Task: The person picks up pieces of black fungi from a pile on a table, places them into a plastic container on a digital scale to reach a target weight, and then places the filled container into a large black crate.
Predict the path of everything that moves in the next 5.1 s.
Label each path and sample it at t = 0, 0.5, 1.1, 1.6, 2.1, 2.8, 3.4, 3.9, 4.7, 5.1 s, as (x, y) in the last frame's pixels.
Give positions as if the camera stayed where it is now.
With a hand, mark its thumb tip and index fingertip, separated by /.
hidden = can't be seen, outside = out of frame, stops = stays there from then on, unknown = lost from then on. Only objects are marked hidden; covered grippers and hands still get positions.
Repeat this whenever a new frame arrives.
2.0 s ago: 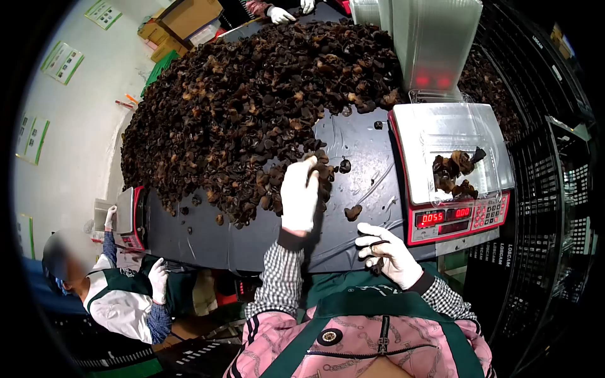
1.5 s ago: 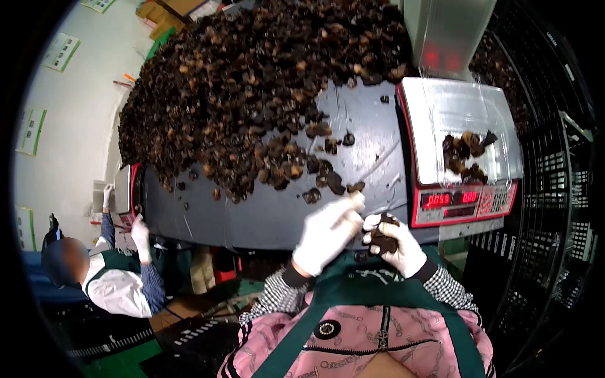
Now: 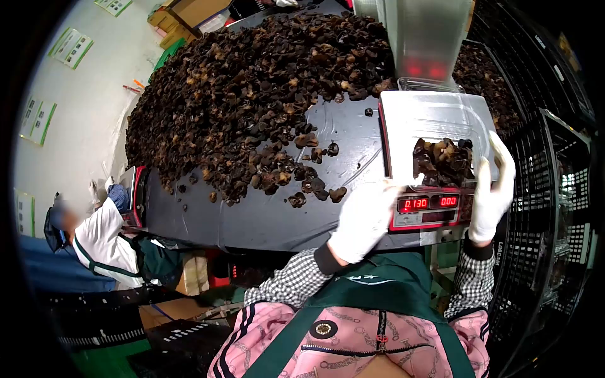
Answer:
handful of black fungi: hidden (347, 233) (354, 237) (360, 238) (447, 192) hidden hidden hidden hidden hidden
dark brown fungus piece: hidden hidden hidden hidden hidden hidden (329, 148) (332, 171) (395, 164) hidden
left hand: (393, 204)/(399, 186) (321, 195)/(319, 179) (309, 203)/(288, 177) (312, 168)/(308, 153) (314, 152)/(314, 141) (397, 144)/(404, 127) (320, 149)/(323, 141) (324, 172)/(327, 162) (392, 167)/(401, 155) (423, 184)/(428, 162)
right hand: (483, 161)/(494, 138) (361, 219)/(347, 220) (353, 219)/(341, 220) (358, 221)/(344, 222) (454, 180)/(442, 173) (476, 138)/(475, 123) (367, 224)/(361, 218) (376, 228)/(368, 225) (453, 211)/(452, 196) (451, 193)/(455, 170)

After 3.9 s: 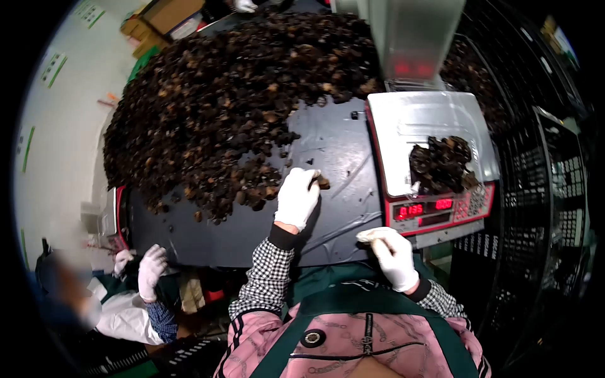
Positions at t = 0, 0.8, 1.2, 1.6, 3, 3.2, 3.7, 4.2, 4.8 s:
dark brown fungus piece: (321, 182) (394, 177) hidden hidden hidden hidden hidden hidden hidden
small round brown fungus piece: hidden hidden (330, 193) (318, 182) hidden hidden hidden hidden hidden
left hand: (314, 183)/(315, 173) (391, 180)/(399, 168) (422, 194)/(427, 172) (314, 187)/(318, 180) (326, 123)/(326, 116) (302, 138)/(306, 126) (426, 165)/(428, 134) (436, 158)/(438, 141) (297, 118)/(297, 110)
right hand: (374, 240)/(366, 238) (454, 220)/(453, 207) (450, 200)/(454, 178) (467, 206)/(469, 190) (480, 187)/(489, 169) (486, 201)/(494, 185) (460, 180)/(469, 151) (448, 179)/(452, 157) (484, 205)/(490, 189)

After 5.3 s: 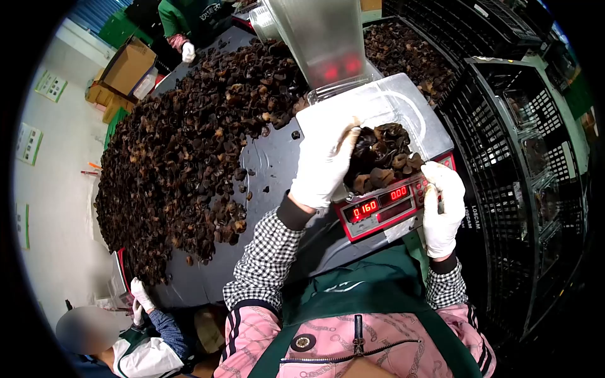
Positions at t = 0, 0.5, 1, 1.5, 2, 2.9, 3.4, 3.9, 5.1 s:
left hand: (354, 133)/(356, 120) (332, 130)/(353, 113) (221, 187)/(221, 178) (240, 169)/(238, 163) (281, 148)/(275, 134) (254, 165)/(255, 153) (307, 145)/(306, 132) (330, 190)/(337, 181) (259, 225)/(262, 217)
right hand: (432, 188)/(429, 170) (440, 190)/(438, 173) (457, 184)/(456, 167) (457, 193)/(455, 174) (443, 188)/(444, 169) (445, 188)/(444, 170) (449, 194)/(448, 175) (410, 211)/(405, 190) (347, 251)/(336, 236)

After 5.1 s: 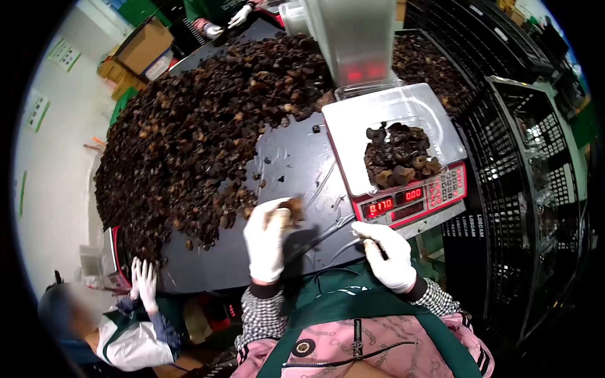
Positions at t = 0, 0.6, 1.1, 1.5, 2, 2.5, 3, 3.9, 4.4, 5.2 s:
clear plastic clamshell container: (393, 141) (393, 141) (393, 141) (393, 141) (393, 141) (393, 141) (393, 141) (395, 141) (408, 157) (405, 159)
brown fungus piece: (292, 211) (311, 269) hidden hidden hidden hidden hidden hidden hidden hidden
brown fungus piece: hidden (246, 213) (244, 215) (262, 219) (339, 205) (438, 182) (436, 153) (431, 153) hidden hidden
left hand: (282, 209)/(284, 202) (306, 264)/(311, 257) (249, 218)/(241, 206) (261, 223)/(261, 208) (340, 214)/(336, 194) (363, 226)/(359, 195) (312, 213)/(308, 194) (347, 95)/(329, 81) (379, 195)/(388, 174) (368, 194)/(361, 160)
right hand: (368, 242)/(360, 226) (346, 254)/(346, 216) (336, 253)/(327, 225) (348, 246)/(338, 223) (364, 241)/(364, 210) (424, 188)/(439, 163) (440, 162)/(446, 142) (444, 169)/(445, 164) (458, 167)/(442, 172) (448, 174)/(441, 172)

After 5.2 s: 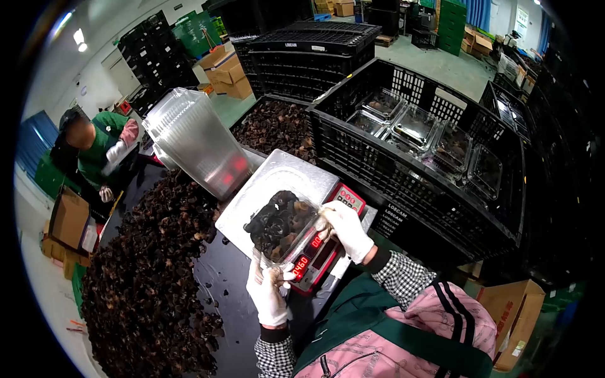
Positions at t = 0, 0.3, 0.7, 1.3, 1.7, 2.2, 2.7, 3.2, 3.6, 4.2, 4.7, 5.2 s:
clear plastic clamshell container: (284, 227) (347, 205) (416, 129) (412, 122) (413, 130) hidden hidden hidden hidden hidden hidden hidden
clear plastic clamshell container: hidden hidden hidden hidden hidden hidden hidden hidden (144, 131) (254, 224) (259, 228) (259, 228)
clump of black fungi: hidden hidden hidden hidden hidden hidden (204, 333) (226, 312) (232, 312) hidden hidden hidden
handful of black fungi: hidden hidden hidden hidden hidden hidden hidden hidden hidden hidden (263, 315) (275, 320)
left hand: (273, 270)/(256, 249) (329, 286)/(293, 252) (269, 291)/(258, 273) (257, 305)/(254, 293) (262, 303)/(259, 292) (273, 305)/(271, 293) (202, 325)/(185, 326) (244, 307)/(216, 299) (184, 292)/(168, 292) (235, 278)/(229, 271) (251, 312)/(241, 302) (185, 313)/(179, 304)
right hand: (323, 210)/(318, 213) (387, 197)/(382, 177) (433, 121)/(434, 123) (437, 115)/(432, 121) (425, 143)/(424, 151) (425, 83)/(422, 86) (188, 109)/(165, 103) (194, 98)/(189, 99) (181, 160)/(166, 159) (298, 246)/(282, 242) (267, 296)/(259, 306) (275, 313)/(261, 307)

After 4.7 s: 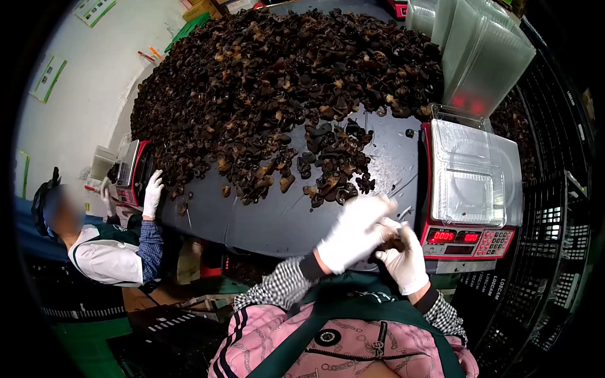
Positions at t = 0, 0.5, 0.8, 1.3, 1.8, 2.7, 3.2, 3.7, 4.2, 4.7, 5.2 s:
clear plastic clamshell container: (467, 177) (467, 177) (467, 177) (467, 177) (467, 177) (498, 167) (479, 177) stops
handful of black fungi: (392, 241) (389, 253) (381, 249) (386, 244) (382, 236) (436, 205) (467, 184) stops
handful of black fungi: hidden hidden hidden hidden hidden hidden hidden (390, 228) (373, 213) (392, 224) (377, 249)
left hand: (383, 223)/(390, 206) (308, 140)/(312, 126) (344, 192)/(349, 179) (332, 187)/(332, 171) (364, 227)/(367, 207) (351, 208)/(353, 199) (350, 205)/(352, 196) (474, 231)/(492, 210) (372, 219)/(378, 210) (333, 194)/(331, 181) (330, 206)/(329, 192)
right hand: (404, 225)/(384, 220) (389, 243)/(380, 221) (380, 241)/(373, 202) (387, 229)/(374, 234) (407, 220)/(375, 217) (524, 190)/(532, 175) (468, 192)/(485, 171) (493, 216)/(503, 201) (403, 244)/(394, 231) (407, 213)/(388, 211) (377, 233)/(366, 230)

